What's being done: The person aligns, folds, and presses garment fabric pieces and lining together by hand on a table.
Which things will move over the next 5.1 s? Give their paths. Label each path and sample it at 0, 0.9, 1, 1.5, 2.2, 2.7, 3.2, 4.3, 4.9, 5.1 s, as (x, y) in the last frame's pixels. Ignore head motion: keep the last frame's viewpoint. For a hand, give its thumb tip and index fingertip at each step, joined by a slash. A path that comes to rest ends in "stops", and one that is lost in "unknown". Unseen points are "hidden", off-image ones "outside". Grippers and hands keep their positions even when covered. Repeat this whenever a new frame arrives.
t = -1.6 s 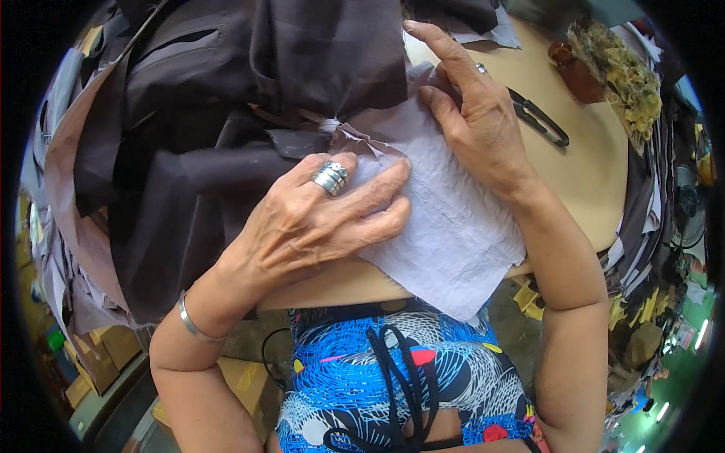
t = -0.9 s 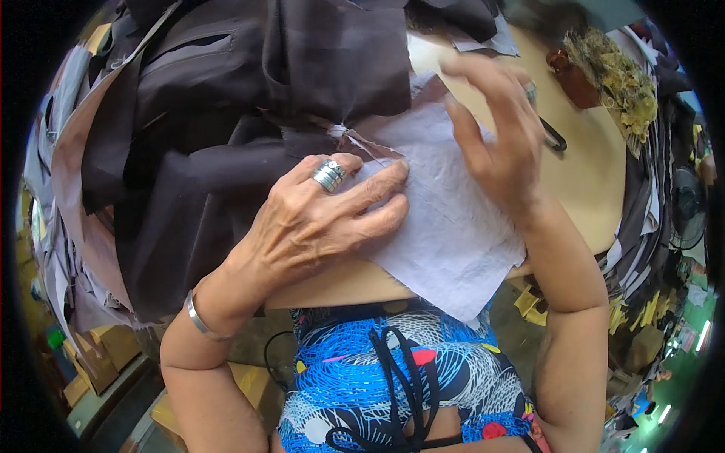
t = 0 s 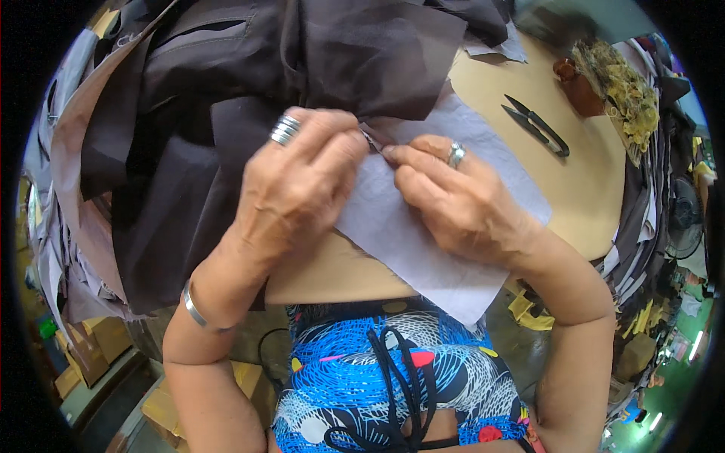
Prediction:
lavender zippered garment piece with dark lining: (328, 142) (331, 143) (330, 144) (329, 147) (326, 131) (317, 132) (314, 139) (319, 136) (314, 139) (315, 141)
left hand: (348, 160)/(357, 148) (348, 86)/(339, 76) (347, 84)/(340, 72) (348, 85)/(345, 70) (327, 175)/(352, 155) (345, 172)/(342, 161) (350, 171)/(356, 160) (326, 169)/(334, 162) stops
right hand: (415, 200)/(401, 176) (408, 197)/(393, 175) (408, 197)/(392, 172) (416, 187)/(407, 170) (413, 180)/(397, 161) (367, 140)/(367, 124) (393, 122)/(393, 88) (405, 183)/(375, 156) stops

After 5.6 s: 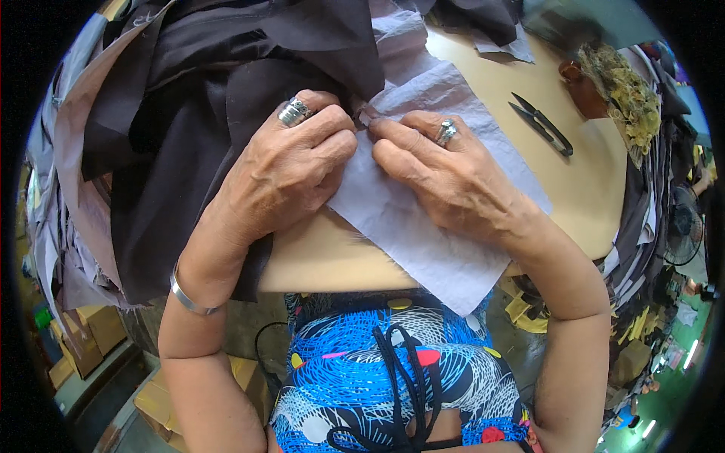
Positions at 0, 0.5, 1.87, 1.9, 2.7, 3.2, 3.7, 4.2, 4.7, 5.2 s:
lavender zippered garment piece with dark lining: (328, 127) (329, 125) (339, 132) (340, 132) (327, 138) stops
left hand: (332, 159)/(342, 150) (328, 152)/(332, 143) (369, 64)/(346, 46) (371, 67)/(347, 48) (374, 67)/(366, 54) (371, 63)/(371, 56) (371, 62)/(362, 54) (365, 66)/(362, 55) (372, 69)/(366, 54) (377, 72)/(367, 56)
right hand: (403, 180)/(381, 150) (401, 167)/(374, 144) (396, 178)/(385, 147) (396, 178)/(386, 148) (409, 165)/(386, 140) (383, 103)/(381, 71) (395, 122)/(376, 78) (381, 106)/(372, 57) (404, 145)/(389, 114) (394, 157)/(384, 127)

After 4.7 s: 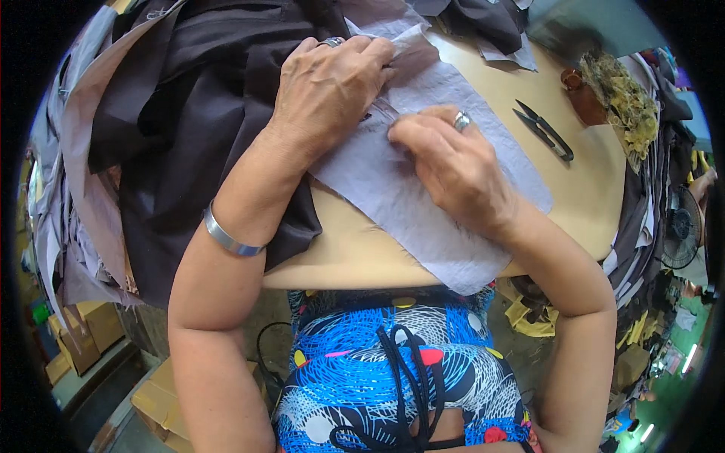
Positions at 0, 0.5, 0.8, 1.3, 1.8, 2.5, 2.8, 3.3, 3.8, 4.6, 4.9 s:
lavender zippered garment piece with dark lining: (334, 142) (338, 141) (337, 141) (337, 139) (342, 134) (358, 127) (365, 143) (339, 130) (323, 129) (311, 118) (317, 108)
left hand: (384, 73)/(379, 58) (389, 76)/(380, 60) (370, 76)/(361, 58) (357, 78)/(358, 61) (347, 82)/(353, 65) (364, 100)/(367, 68) (373, 175)/(374, 123) (366, 156)/(362, 172) (386, 184)/(375, 175) (379, 172)/(375, 166) (383, 163)/(377, 165)
right hand: (414, 148)/(402, 117) (405, 159)/(396, 130) (406, 161)/(394, 128) (409, 153)/(388, 129) (425, 188)/(410, 157) (507, 273)/(507, 262) (509, 281)/(507, 282) outside outside (424, 15)/outside (428, 14)/outside

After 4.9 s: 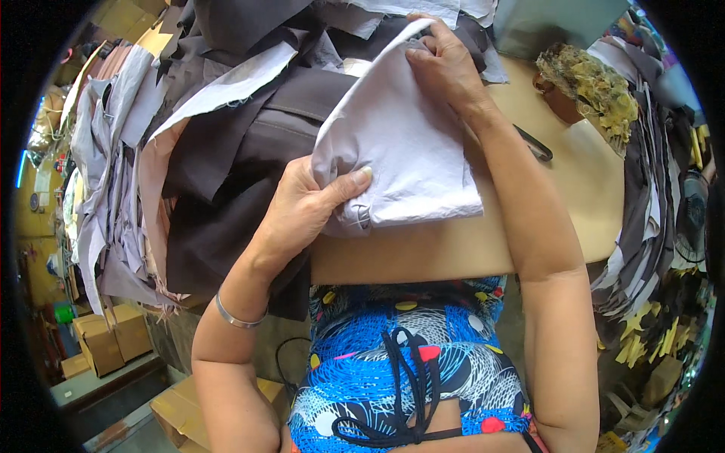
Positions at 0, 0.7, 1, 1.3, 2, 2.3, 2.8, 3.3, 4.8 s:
lavender zippered garment piece with dark lining: (323, 142) (306, 142) (309, 145) (310, 148) (312, 149) (314, 144) (294, 170) (325, 182) (333, 181)
left hand: (368, 179)/(367, 181) (359, 157)/(361, 159) (363, 160)/(370, 155) (358, 159)/(369, 151) (366, 186)/(365, 154) (364, 197)/(360, 149) (427, 228)/(441, 201) (236, 169)/(246, 136) (233, 187)/(230, 177)
right hand: (408, 52)/(408, 21) (389, 182)/(358, 106) (389, 183)/(359, 116) (391, 177)/(365, 112) (397, 168)/(371, 119) (394, 177)/(368, 125) (406, 198)/(391, 121) (440, 155)/(415, 85) (422, 227)/(349, 192)

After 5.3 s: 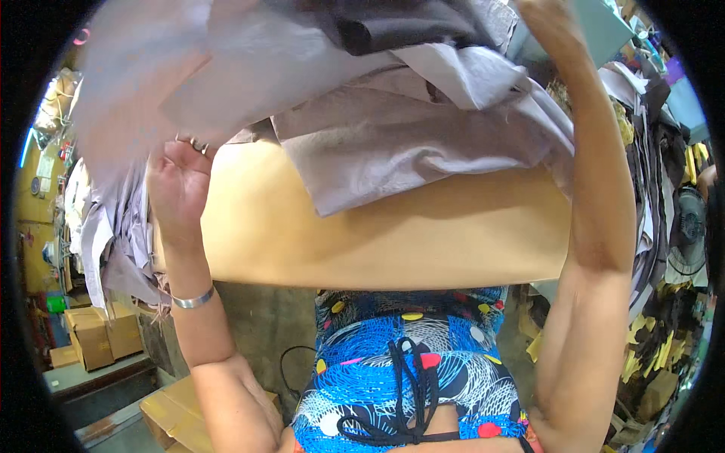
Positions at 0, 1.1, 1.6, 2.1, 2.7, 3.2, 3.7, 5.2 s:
lavender zippered garment piece with dark lining: (340, 91) (343, 188) (355, 181) (381, 173) (292, 158) (267, 184) hidden (99, 207)
lavender zippered garment piece with dark lining: hidden hidden hidden hidden (270, 40) (270, 40) (270, 40) (283, 71)
left hand: (153, 155)/(178, 123) (291, 200)/(300, 181) (247, 133)/(259, 117) (252, 128)/(261, 89) (172, 224)/(190, 203) (233, 234)/(273, 211) unknown
right hand: outside (493, 143)/(471, 84) (496, 145)/(486, 84) (502, 146)/(480, 81) (442, 156)/(393, 123) (449, 195)/(401, 129) (377, 159)/(349, 120) (387, 110)/(360, 67)

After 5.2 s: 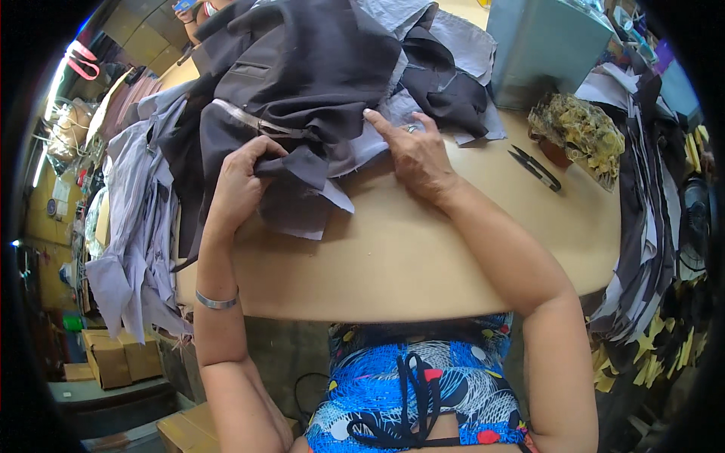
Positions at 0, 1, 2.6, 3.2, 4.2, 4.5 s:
lavender zippered garment piece with dark lining: (300, 113) (314, 154) (294, 193) (314, 182) (321, 195) (328, 192)
left hand: (262, 180)/(278, 156) (288, 215)/(314, 195) (313, 181)/(307, 164) (349, 263)/(357, 253) (386, 267)/(403, 250) (409, 274)/(396, 242)
right hand: (397, 149)/(370, 110) (304, 248)/(286, 236) (364, 181)/(357, 149) (391, 192)/(376, 145) (415, 194)/(395, 152) (434, 199)/(414, 155)

